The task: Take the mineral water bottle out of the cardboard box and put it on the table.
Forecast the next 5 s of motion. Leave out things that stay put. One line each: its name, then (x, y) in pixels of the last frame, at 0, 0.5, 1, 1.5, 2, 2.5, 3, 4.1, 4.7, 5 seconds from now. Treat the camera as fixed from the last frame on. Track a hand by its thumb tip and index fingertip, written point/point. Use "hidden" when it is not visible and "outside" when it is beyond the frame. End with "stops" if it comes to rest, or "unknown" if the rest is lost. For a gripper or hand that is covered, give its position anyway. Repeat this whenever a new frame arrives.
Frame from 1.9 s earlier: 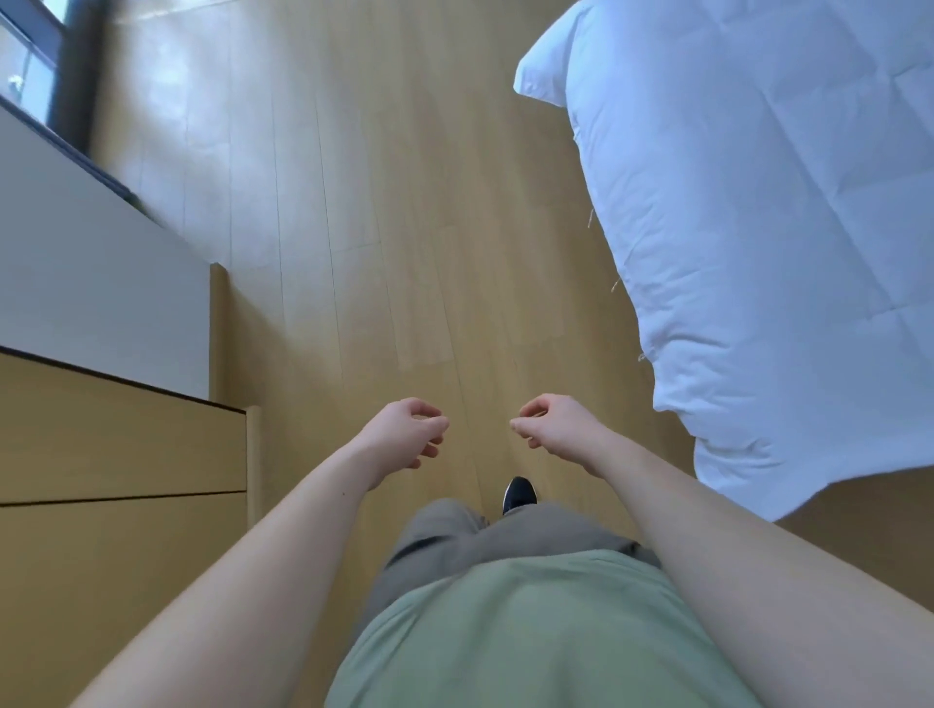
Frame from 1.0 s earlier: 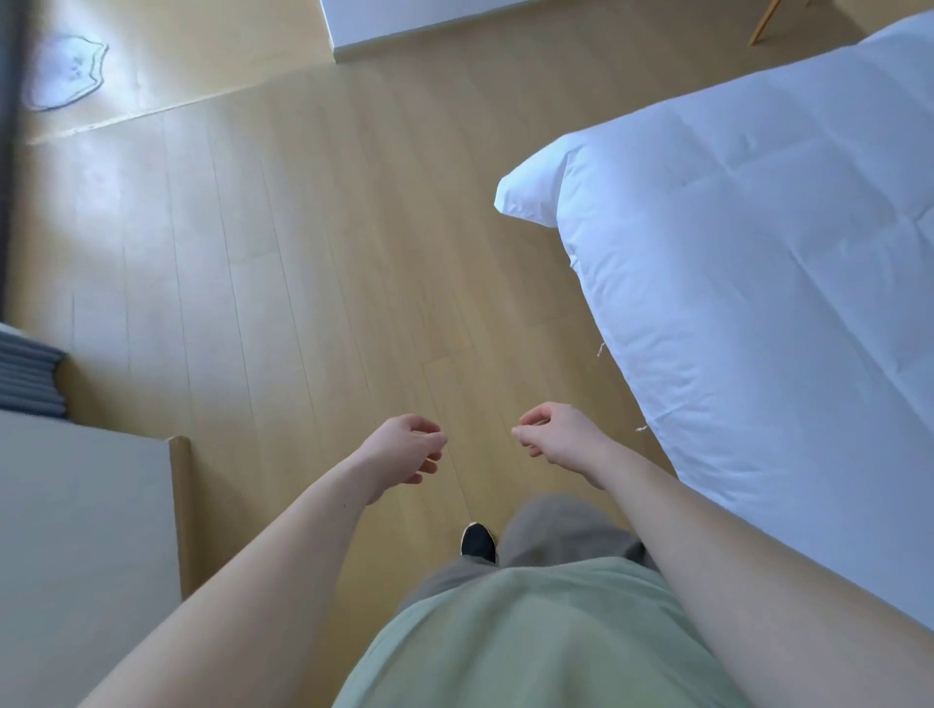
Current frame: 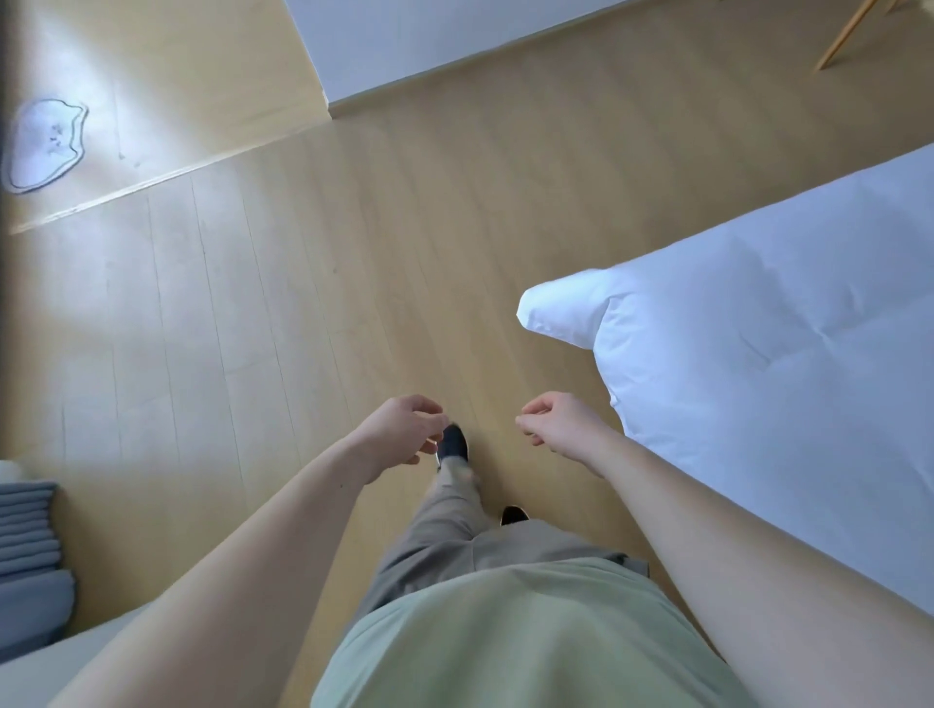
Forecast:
left hand: (445, 412)/(442, 414) (420, 214)/(419, 221) (459, 105)/(458, 115) outside outside outside outside outside outside outside
right hand: (518, 419)/(521, 417) (485, 224)/(489, 227) (516, 119)/(516, 119) (596, 8)/(595, 18) outside outside outside outside outside outside

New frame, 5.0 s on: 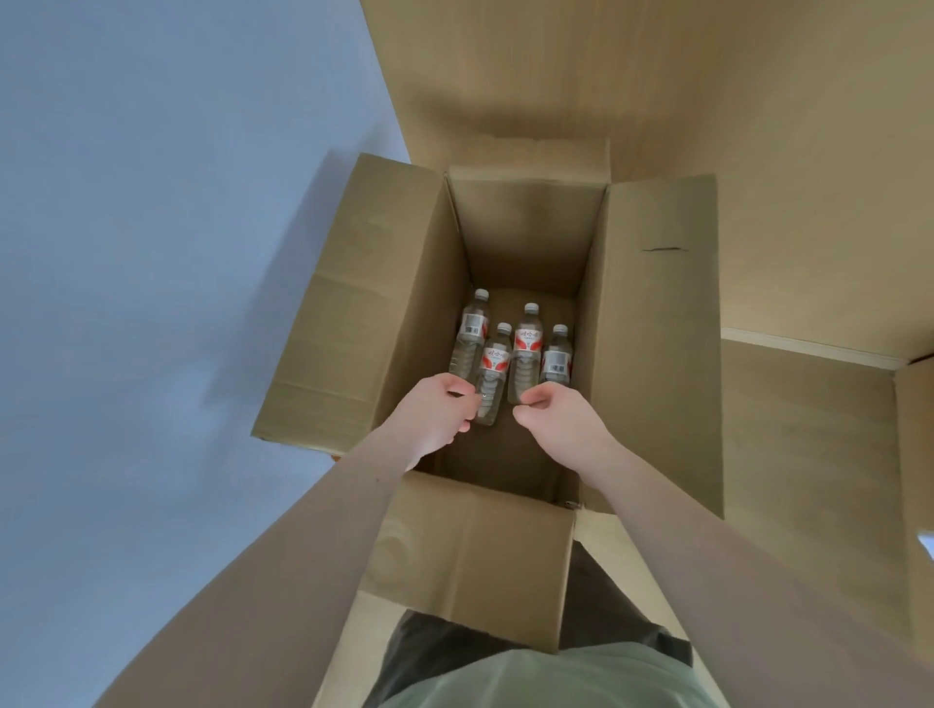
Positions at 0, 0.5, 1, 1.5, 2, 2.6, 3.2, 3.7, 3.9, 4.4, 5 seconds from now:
clear water bottle with red and white label: (493, 374) (493, 374) (493, 374) (493, 374) (496, 366) (492, 362) (490, 334) (458, 324) (437, 327) (313, 369) (159, 563)
left hand: (476, 393)/(476, 391) (487, 364)/(483, 361) (502, 359)/(497, 361) (512, 368)/(493, 365) (512, 370)/(487, 364) (512, 369)/(498, 358) (512, 324)/(497, 316) (488, 310)/(460, 297) (469, 318)/(438, 297) (344, 354)/(323, 329) (182, 541)/(158, 517)
right hand: (516, 402)/(517, 390) (514, 366)/(522, 358) (507, 363)/(515, 360) (524, 358)/(531, 363) (526, 361)/(536, 367) (526, 357)/(529, 361) (526, 326)/(534, 321) (516, 320)/(518, 313) (498, 328)/(501, 323) (408, 352)/(407, 349) (258, 491)/(257, 482)

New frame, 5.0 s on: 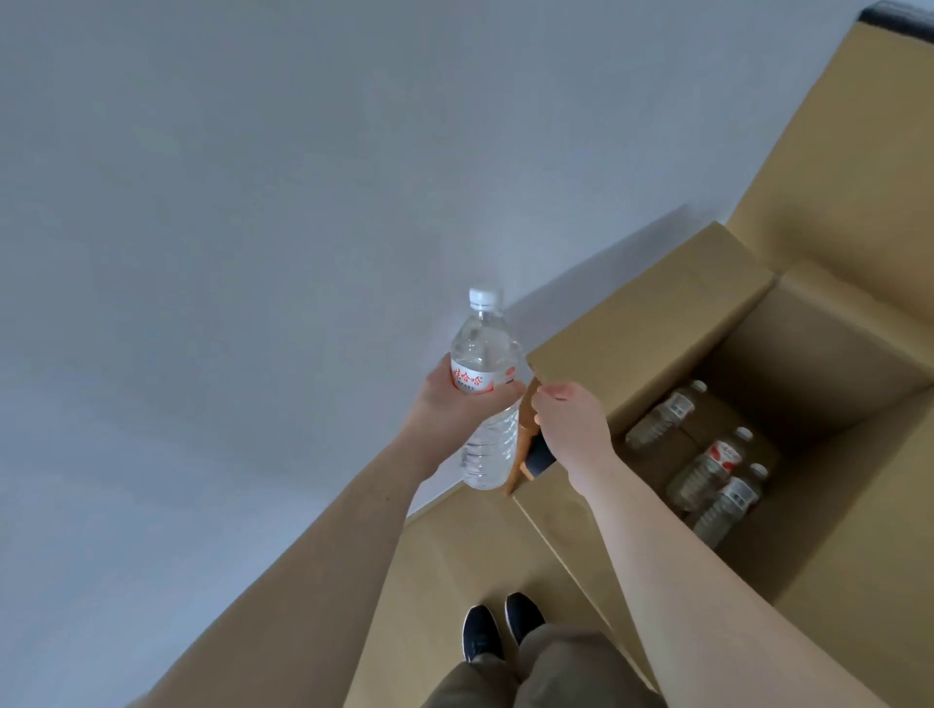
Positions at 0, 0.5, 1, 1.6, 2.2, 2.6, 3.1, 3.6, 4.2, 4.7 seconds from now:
clear water bottle with red and white label: (486, 391) (364, 472) (241, 610) outside outside outside outside hidden hidden hidden
left hand: (520, 389)/(500, 363) (399, 462)/(372, 446) (275, 579)/(236, 572) outside outside outside outside unknown
right hand: (542, 397)/(536, 391) (424, 434)/(420, 431) (323, 520)/(322, 520) outside outside outside outside unknown

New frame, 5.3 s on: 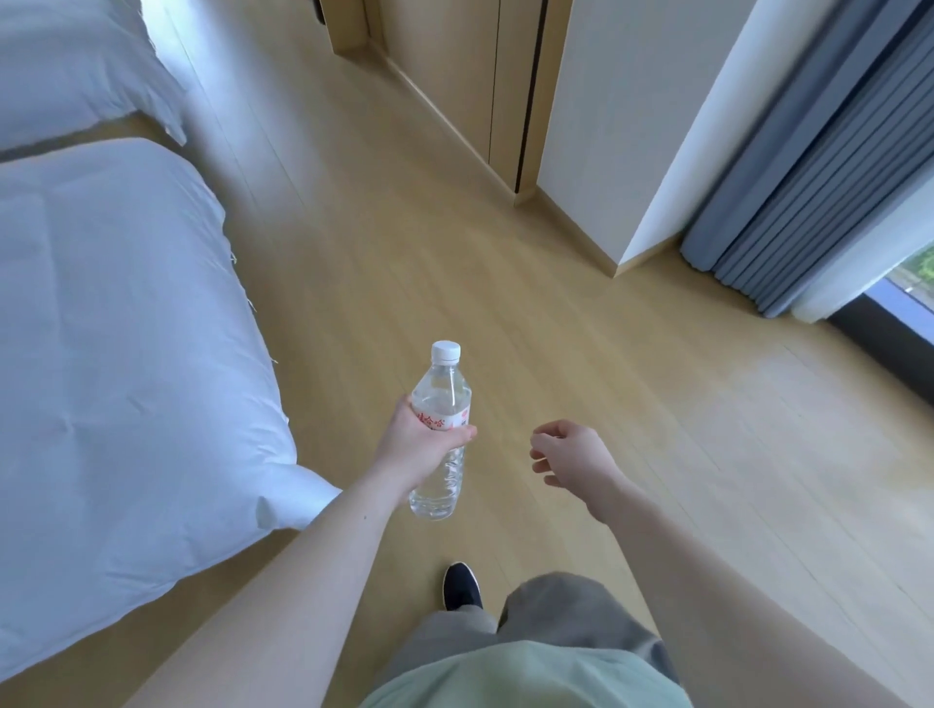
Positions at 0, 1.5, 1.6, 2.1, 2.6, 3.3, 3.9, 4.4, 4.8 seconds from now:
clear water bottle with red and white label: (439, 431) (351, 172) (338, 160) (296, 110) (262, 46) (213, 5) outside outside outside
left hand: (475, 429)/(449, 404) (374, 162)/(353, 163) (359, 148)/(341, 154) (313, 98)/(296, 105) (277, 36)/(262, 44) outside/(215, 4) outside outside outside
right hand: (541, 441)/(532, 440) (413, 168)/(412, 176) (396, 152)/(395, 159) (349, 106)/(349, 113) (311, 51)/(312, 58) (261, 9)/(261, 15) outside outside outside

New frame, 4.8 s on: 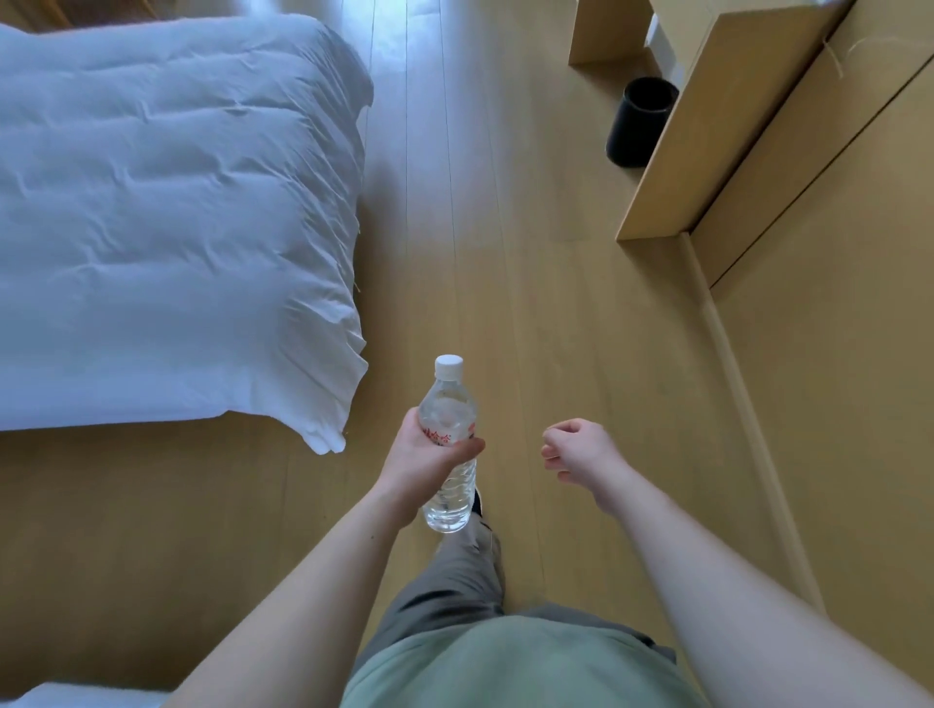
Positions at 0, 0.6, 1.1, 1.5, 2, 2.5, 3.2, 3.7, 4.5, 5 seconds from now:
clear water bottle with red and white label: (448, 445) (432, 272) (486, 141) (504, 77) (499, 3) outside outside outside outside outside
left hand: (483, 443)/(451, 413) (459, 266)/(437, 253) (512, 135)/(490, 128) (528, 70)/(508, 66) outside outside outside outside outside outside
right hand: (552, 437)/(545, 439) (515, 271)/(511, 277) (547, 155)/(542, 158) (561, 96)/(557, 102) (551, 22)/(547, 29) outside outside outside outside outside

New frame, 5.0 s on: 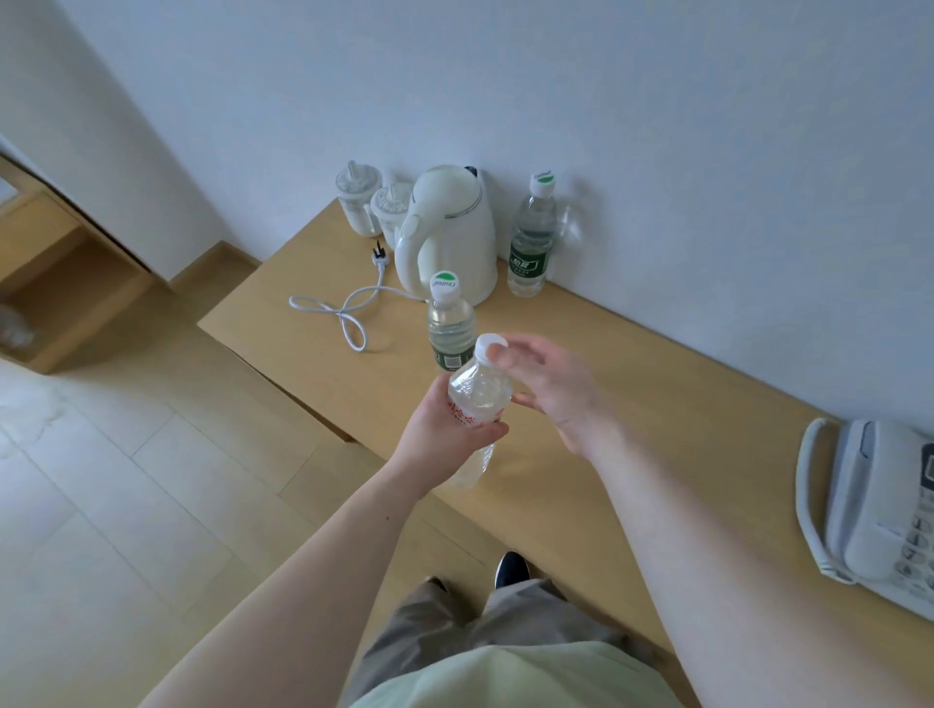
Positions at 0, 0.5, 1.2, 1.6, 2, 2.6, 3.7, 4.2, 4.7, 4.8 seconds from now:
clear water bottle with red and white label: (477, 404) (496, 372) (512, 362) (509, 362) (508, 364) (509, 365) (495, 357) (495, 357) (495, 357) hidden
left hand: (507, 427)/(478, 383) (512, 390)/(491, 348) (494, 422)/(470, 382) (484, 421)/(464, 389) (480, 427)/(463, 400) (476, 437)/(463, 414) (565, 525)/(558, 510) outside outside outside
right hand: (488, 349)/(489, 340) (479, 324)/(489, 302) (502, 321)/(509, 294) (497, 322)/(506, 296) (493, 327)/(505, 300) (491, 348)/(510, 318) (617, 515)/(619, 518) outside outside outside

